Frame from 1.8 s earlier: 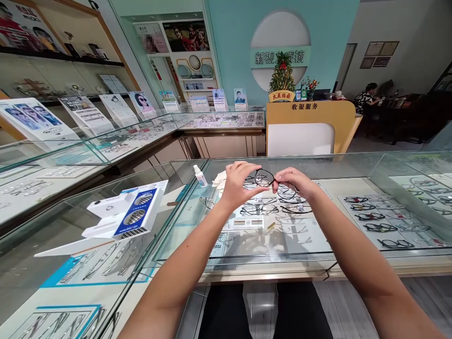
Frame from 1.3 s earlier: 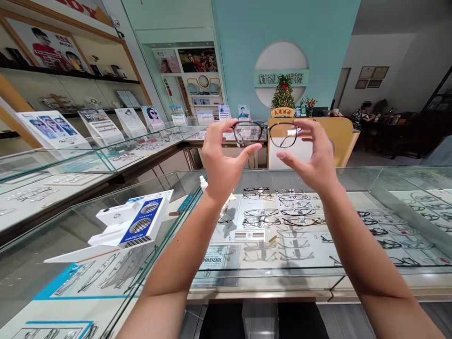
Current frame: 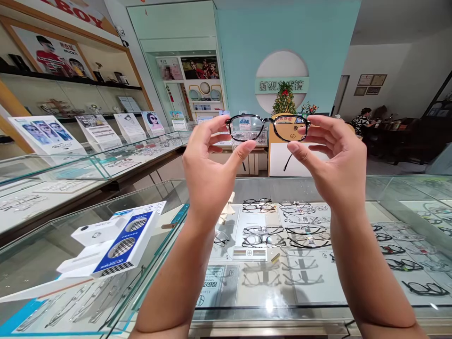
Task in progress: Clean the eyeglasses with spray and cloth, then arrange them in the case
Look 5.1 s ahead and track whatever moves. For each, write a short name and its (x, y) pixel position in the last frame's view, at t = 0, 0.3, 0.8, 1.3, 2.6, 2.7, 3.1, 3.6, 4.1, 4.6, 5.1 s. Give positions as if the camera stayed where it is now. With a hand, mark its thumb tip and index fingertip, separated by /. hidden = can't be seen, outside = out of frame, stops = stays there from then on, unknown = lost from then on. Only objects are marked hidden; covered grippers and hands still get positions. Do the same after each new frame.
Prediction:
left hand: (255, 144)/(231, 117) (257, 144)/(232, 121) (259, 144)/(235, 123) (262, 147)/(236, 123) (262, 148)/(230, 119) (261, 147)/(232, 120) (257, 143)/(232, 123) (257, 144)/(239, 126) (260, 145)/(241, 126) (260, 142)/(234, 116) (261, 146)/(235, 115)
right hand: (289, 145)/(304, 121) (287, 145)/(299, 124) (286, 148)/(294, 125) (284, 151)/(288, 138) (280, 155)/(282, 149) (281, 153)/(284, 147) (286, 148)/(293, 131) (292, 143)/(303, 116) (290, 144)/(302, 114) (293, 142)/(302, 112) (322, 124)/(307, 114)

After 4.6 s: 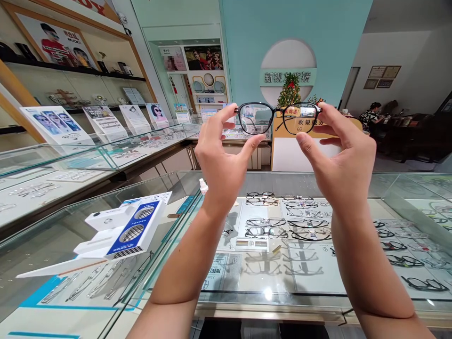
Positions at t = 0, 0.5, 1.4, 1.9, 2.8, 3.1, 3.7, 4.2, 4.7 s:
black-framed eyeglasses: (278, 119) (283, 121) (286, 118) (282, 109) hidden (254, 150) (264, 208) (265, 211) (266, 210)
left hand: (266, 134)/(240, 106) (267, 137)/(241, 105) (267, 137)/(239, 112) (253, 122)/(234, 116) (272, 133)/(282, 158) (233, 121)/(236, 134) (272, 180)/(265, 187) (259, 202)/(261, 202) (263, 195)/(263, 194)
right hand: (300, 134)/(311, 102) (331, 116)/(316, 105) (322, 118)/(317, 126) (302, 130)/(299, 124) (288, 142)/(282, 140) (273, 160)/(278, 164) (266, 212)/(266, 212) (263, 219)/(267, 220) (286, 183)/(289, 186)

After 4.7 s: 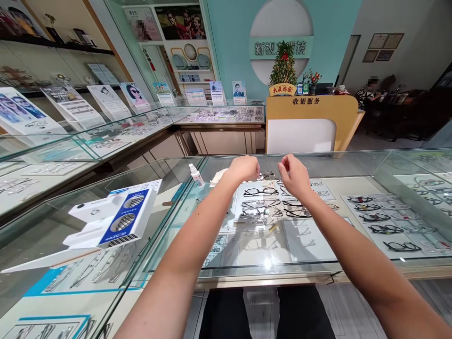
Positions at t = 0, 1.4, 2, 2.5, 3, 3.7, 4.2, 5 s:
brown eyeglasses with thin metal temples: (260, 177) (258, 95) (269, 105) (262, 105) (259, 92) (270, 89) (298, 99) hidden
left hand: (257, 178)/(257, 177) (274, 123)/(264, 120) (276, 134)/(266, 136) (274, 133)/(264, 135) (271, 120)/(261, 123) (275, 126)/(267, 128) (284, 142)/(278, 142) (285, 138)/(257, 118)
right hand: (280, 164)/(283, 167) (267, 113)/(274, 129) (321, 93)/(327, 80) (277, 119)/(302, 74) (295, 129)/(295, 86) (304, 84)/(288, 105) (315, 81)/(309, 113) (261, 125)/(259, 130)

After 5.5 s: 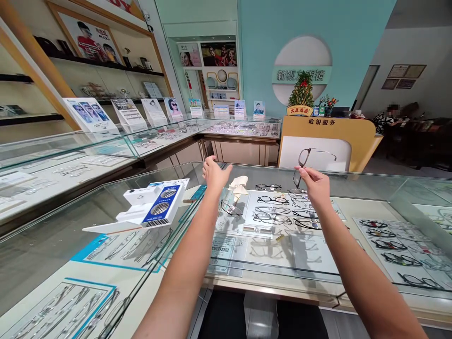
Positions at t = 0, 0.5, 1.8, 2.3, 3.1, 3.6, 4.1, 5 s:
brown eyeglasses with thin metal temples: (302, 167) (298, 170) (282, 178) (288, 174) (291, 174) stops
small white spray bottle: (210, 175) (218, 173) (272, 177) (276, 186) (222, 174) (224, 175) stops
cream cleaning cloth: (239, 186) (239, 186) (239, 186) (239, 186) (239, 186) (239, 186) (242, 183) (273, 169)
left hand: (229, 166)/(216, 157) (222, 178)/(217, 173) (272, 173)/(267, 184) (282, 187)/(272, 192) (225, 181)/(220, 176) (231, 169)/(229, 162) (242, 188)/(245, 185) (251, 161)/(242, 149)
right hand: (299, 168)/(296, 170) (296, 172)/(293, 174) (284, 180)/(277, 183) (289, 177)/(284, 179) (293, 174)/(288, 174) stops

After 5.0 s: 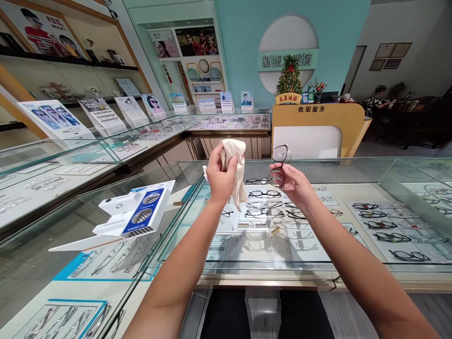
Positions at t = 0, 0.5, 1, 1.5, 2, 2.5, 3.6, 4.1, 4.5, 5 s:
brown eyeglasses with thin metal temples: (279, 166) (281, 164) (271, 175) (268, 179) (264, 182) (265, 183) (268, 185) (272, 173) (279, 163) (278, 165)
cream cleaning cloth: (234, 167) (273, 175) (262, 169) (258, 170) (257, 172) (257, 170) (256, 173) (251, 167) (265, 175) (272, 192)
left hand: (235, 157)/(224, 144) (264, 181)/(274, 180) (250, 172)/(262, 167) (247, 170)/(260, 164) (260, 166)/(257, 172) (262, 174)/(262, 169) (269, 182)/(263, 173) (248, 157)/(254, 164) (262, 168)/(268, 168) (274, 180)/(269, 167)
right hand: (281, 166)/(276, 166) (283, 165)/(277, 165) (274, 174)/(266, 176) (271, 176)/(264, 181) (264, 183)/(258, 189) (264, 184)/(258, 189) (268, 184)/(265, 190) (274, 173)/(269, 176) (283, 165)/(277, 166) (281, 167)/(275, 168)

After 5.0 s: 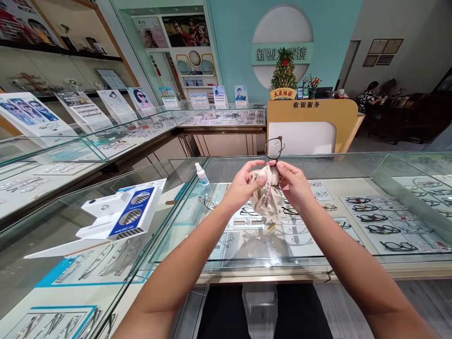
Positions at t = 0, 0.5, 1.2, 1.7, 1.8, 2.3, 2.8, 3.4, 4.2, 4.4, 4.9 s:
brown eyeglasses with thin metal temples: (273, 161) (269, 163) (271, 162) (273, 162) (276, 161) (279, 158) (275, 162) (271, 178) (257, 89) (256, 94) (256, 95)
cream cleaning cloth: (267, 189) (268, 194) (268, 190) (268, 197) (267, 194) (236, 177) (223, 174) (224, 175) stops
left hand: (270, 176)/(264, 164) (278, 180)/(273, 174) (279, 184)/(273, 180) (270, 173)/(274, 177) (268, 172)/(273, 177) (241, 153)/(241, 155) (226, 157)/(223, 159) (268, 180)/(258, 155) (250, 108)/(205, 63) (248, 112)/(209, 72) (249, 112)/(216, 78)
right hand: (276, 163)/(270, 165) (271, 167)/(264, 169) (274, 164)/(268, 167) (274, 165)/(268, 167) (278, 163)/(270, 164) (284, 158)/(276, 159) (278, 162)/(272, 168) (272, 171)/(273, 184) (275, 113)/(300, 64) (274, 119)/(294, 77) (275, 117)/(296, 83)

